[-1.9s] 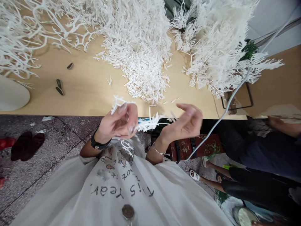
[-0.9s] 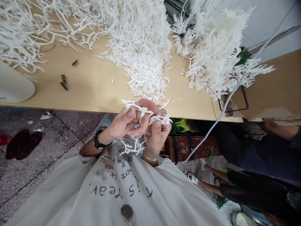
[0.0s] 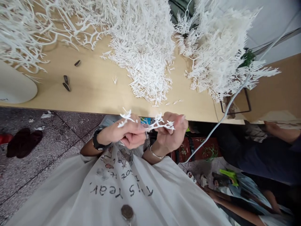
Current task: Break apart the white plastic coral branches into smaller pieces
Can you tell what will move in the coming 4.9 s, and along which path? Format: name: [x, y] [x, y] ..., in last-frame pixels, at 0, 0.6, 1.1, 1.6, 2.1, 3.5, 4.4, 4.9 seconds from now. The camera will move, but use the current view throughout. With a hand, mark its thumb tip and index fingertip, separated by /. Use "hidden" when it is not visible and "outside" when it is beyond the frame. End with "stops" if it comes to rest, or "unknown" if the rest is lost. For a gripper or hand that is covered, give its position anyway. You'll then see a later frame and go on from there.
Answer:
white plastic coral branch, mostly bare: [147, 126] [160, 133] [133, 126] [132, 123] [147, 131] [121, 119] [118, 126] [267, 152]
left hand: [147, 122]/[122, 134] [170, 132]/[143, 145] [129, 101]/[107, 126] [129, 98]/[109, 121] [154, 126]/[130, 139] [106, 82]/[99, 117] [6, 56]/[70, 79] [61, 119]/[78, 152]
right hand: [180, 112]/[168, 132] [221, 115]/[201, 136] [178, 82]/[184, 75] [147, 125]/[142, 117] [186, 120]/[184, 133] [168, 72]/[170, 75] [145, 143]/[148, 139] [272, 132]/[242, 141]

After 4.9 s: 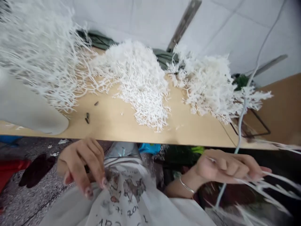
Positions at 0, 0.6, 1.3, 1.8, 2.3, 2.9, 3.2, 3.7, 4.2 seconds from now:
white plastic coral branch, mostly bare: [268, 185] outside hidden hidden hidden hidden hidden hidden hidden
left hand: [88, 148]/[91, 175] [80, 171]/[109, 171] [120, 125]/[125, 134] [122, 125]/[122, 129] [124, 122]/[124, 125] stops
right hand: [260, 162]/[243, 171] outside outside/[15, 3] [182, 64]/[179, 68] [194, 95]/[197, 92] [194, 98]/[196, 99] [197, 97]/[197, 99] [172, 93]/[171, 89] [179, 89]/[170, 89]

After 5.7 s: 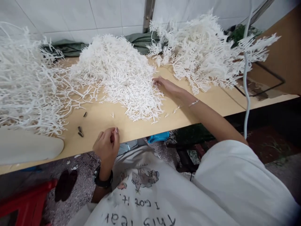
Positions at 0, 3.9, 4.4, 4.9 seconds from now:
white plastic coral branch with leafy tips: hidden [112, 157] [104, 154] [87, 160]
white cylindrical bottle: [28, 146] [28, 146] [28, 146] [41, 131]
left hand: [116, 131]/[116, 132] [115, 145]/[110, 148] [107, 134]/[96, 143] [86, 137]/[86, 146]
right hand: [160, 74]/[153, 80] [46, 132]/[26, 132] [87, 127]/[69, 116] [71, 128]/[59, 117]

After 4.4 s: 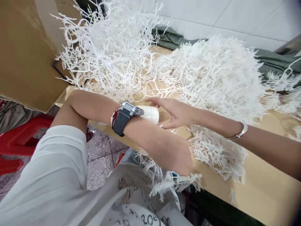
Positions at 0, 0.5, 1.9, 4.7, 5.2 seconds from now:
white plastic coral branch with leafy tips: [167, 179] [160, 181] [151, 193] [240, 208] [250, 218]
white cylindrical bottle: [147, 115] [130, 111] [111, 105] [127, 109] [127, 109]
left hand: [176, 153]/[164, 157] [167, 149]/[161, 158] [144, 163]/[149, 164] [268, 164]/[266, 185] [270, 177]/[260, 193]
right hand: [154, 126]/[143, 102] [150, 122]/[143, 102] [114, 117]/[129, 78] outside/[143, 214] unknown

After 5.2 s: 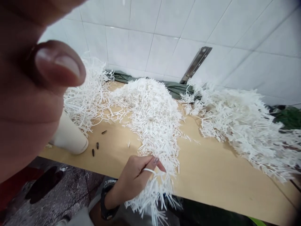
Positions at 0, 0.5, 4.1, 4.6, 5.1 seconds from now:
white plastic coral branch with leafy tips: [153, 191] [134, 204] hidden outside [155, 212]
left hand: [156, 159]/[163, 173] [133, 162]/[141, 177] outside [162, 208]/[168, 181] outside/[145, 187]

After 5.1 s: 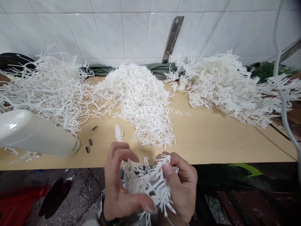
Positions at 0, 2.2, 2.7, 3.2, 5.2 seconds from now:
white plastic coral branch with leafy tips: [150, 182] hidden [116, 205] outside [128, 197]
right hand: [162, 164]/[161, 171] [201, 140]/[193, 150] [178, 132]/[174, 130] [169, 210]/[154, 191] [185, 113]/[186, 109]

